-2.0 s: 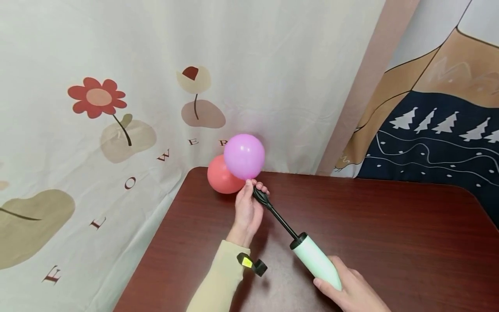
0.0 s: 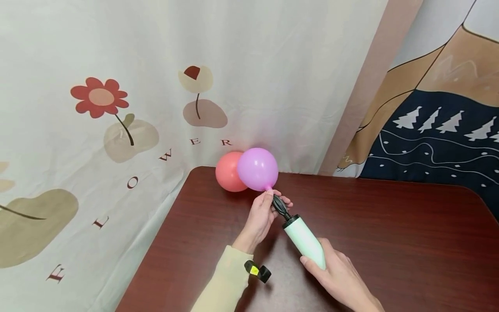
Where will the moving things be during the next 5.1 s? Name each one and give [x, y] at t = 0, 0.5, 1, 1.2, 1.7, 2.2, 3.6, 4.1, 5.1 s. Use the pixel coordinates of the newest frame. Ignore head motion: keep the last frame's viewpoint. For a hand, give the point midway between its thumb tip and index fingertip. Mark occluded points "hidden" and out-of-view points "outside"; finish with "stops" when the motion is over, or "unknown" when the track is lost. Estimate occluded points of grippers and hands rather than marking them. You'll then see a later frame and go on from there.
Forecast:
purple balloon: [257, 169] [253, 162] [237, 159] [250, 168] [251, 170] [218, 164] [229, 164] [245, 173] [244, 169]
mint green balloon hand pump: [299, 233] [302, 232] [318, 254] [311, 248] [299, 235] [310, 256] [309, 254] [295, 237] [304, 246]
left hand: [271, 192] [264, 187] [249, 179] [263, 190] [262, 192] [235, 184] [244, 185] [261, 196] [258, 193]
right hand: [299, 251] [306, 251] [323, 273] [315, 266] [303, 254] [314, 275] [314, 272] [297, 256] [308, 264]

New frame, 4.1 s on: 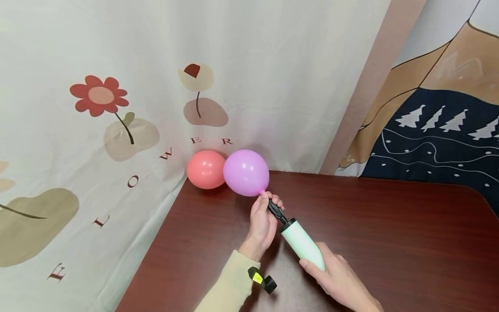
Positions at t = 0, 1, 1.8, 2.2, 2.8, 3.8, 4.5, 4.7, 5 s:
purple balloon: [246, 172] [245, 169] [228, 163] [238, 168] [250, 171] [261, 171] [242, 153] [234, 155] [258, 161]
mint green balloon hand pump: [296, 237] [305, 245] [311, 253] [308, 252] [301, 239] [307, 241] [323, 255] [327, 261] [315, 244]
left hand: [262, 195] [259, 192] [243, 184] [251, 191] [262, 196] [273, 198] [256, 179] [253, 177] [275, 189]
right hand: [298, 255] [309, 264] [317, 272] [312, 271] [304, 258] [309, 259] [329, 274] [332, 279] [317, 261]

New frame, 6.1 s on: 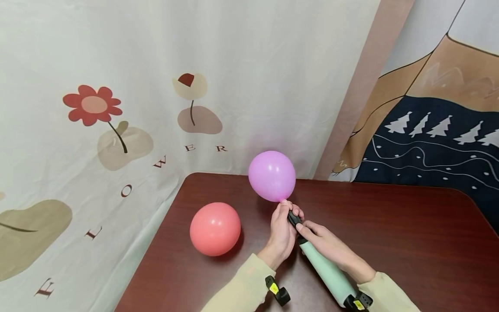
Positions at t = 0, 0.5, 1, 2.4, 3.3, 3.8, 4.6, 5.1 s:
purple balloon: [272, 176] [269, 174] [254, 172] [269, 185] [291, 182] [294, 190] [306, 174] [300, 180]
mint green balloon hand pump: [315, 254] [321, 257] [328, 265] [394, 256] [395, 252] stops
left hand: [283, 204] [283, 206] [272, 198] [281, 209] [299, 221] [303, 231] [307, 236] [308, 237]
right hand: [292, 232] [298, 238] [305, 246] [355, 234] [308, 216] [294, 224] [300, 212] [300, 217]

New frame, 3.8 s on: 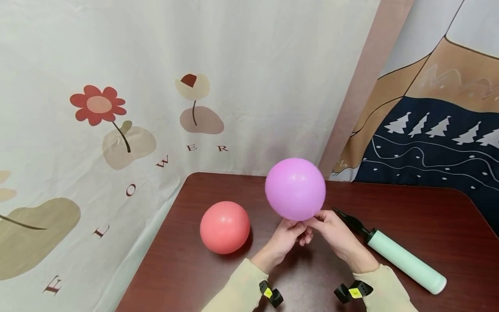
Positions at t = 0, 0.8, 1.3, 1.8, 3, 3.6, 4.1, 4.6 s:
purple balloon: [295, 189] [307, 173] [301, 179] [286, 203] [272, 233] [272, 252] [288, 277] [300, 257]
left hand: [303, 229] [307, 234] [309, 235] [319, 236] [295, 227] [295, 237] [302, 232] [296, 204]
right hand: [294, 222] [300, 211] [300, 215] [302, 230] [317, 236] [327, 232] [317, 223] [306, 224]

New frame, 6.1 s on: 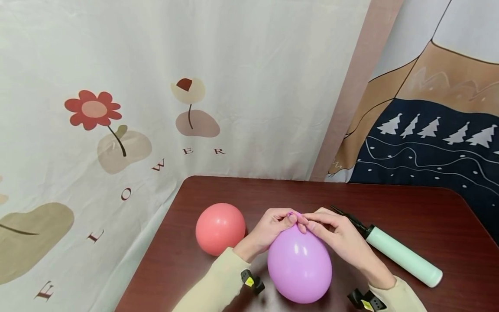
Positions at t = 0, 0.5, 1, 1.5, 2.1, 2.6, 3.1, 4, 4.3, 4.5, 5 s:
purple balloon: [299, 264] [294, 265] [294, 268] [298, 267] [304, 259] [302, 250] [304, 252] [304, 263] [306, 258] [311, 255] [307, 260]
left hand: [296, 221] [293, 220] [292, 221] [294, 223] [298, 215] [290, 205] [296, 207] [303, 222] [303, 216] [307, 215] [301, 222]
right hand: [297, 222] [292, 221] [293, 225] [298, 227] [300, 216] [297, 208] [295, 209] [305, 228] [305, 220] [309, 216] [310, 217]

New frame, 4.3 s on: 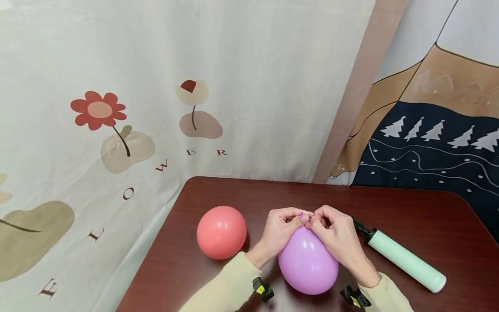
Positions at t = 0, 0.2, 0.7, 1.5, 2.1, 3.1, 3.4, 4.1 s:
purple balloon: [308, 260] [312, 257] [309, 263] [294, 266] [308, 274] [301, 264] stops
left hand: [305, 218] [309, 217] [303, 224] [305, 229] [302, 220] [301, 212] [298, 207] [302, 216]

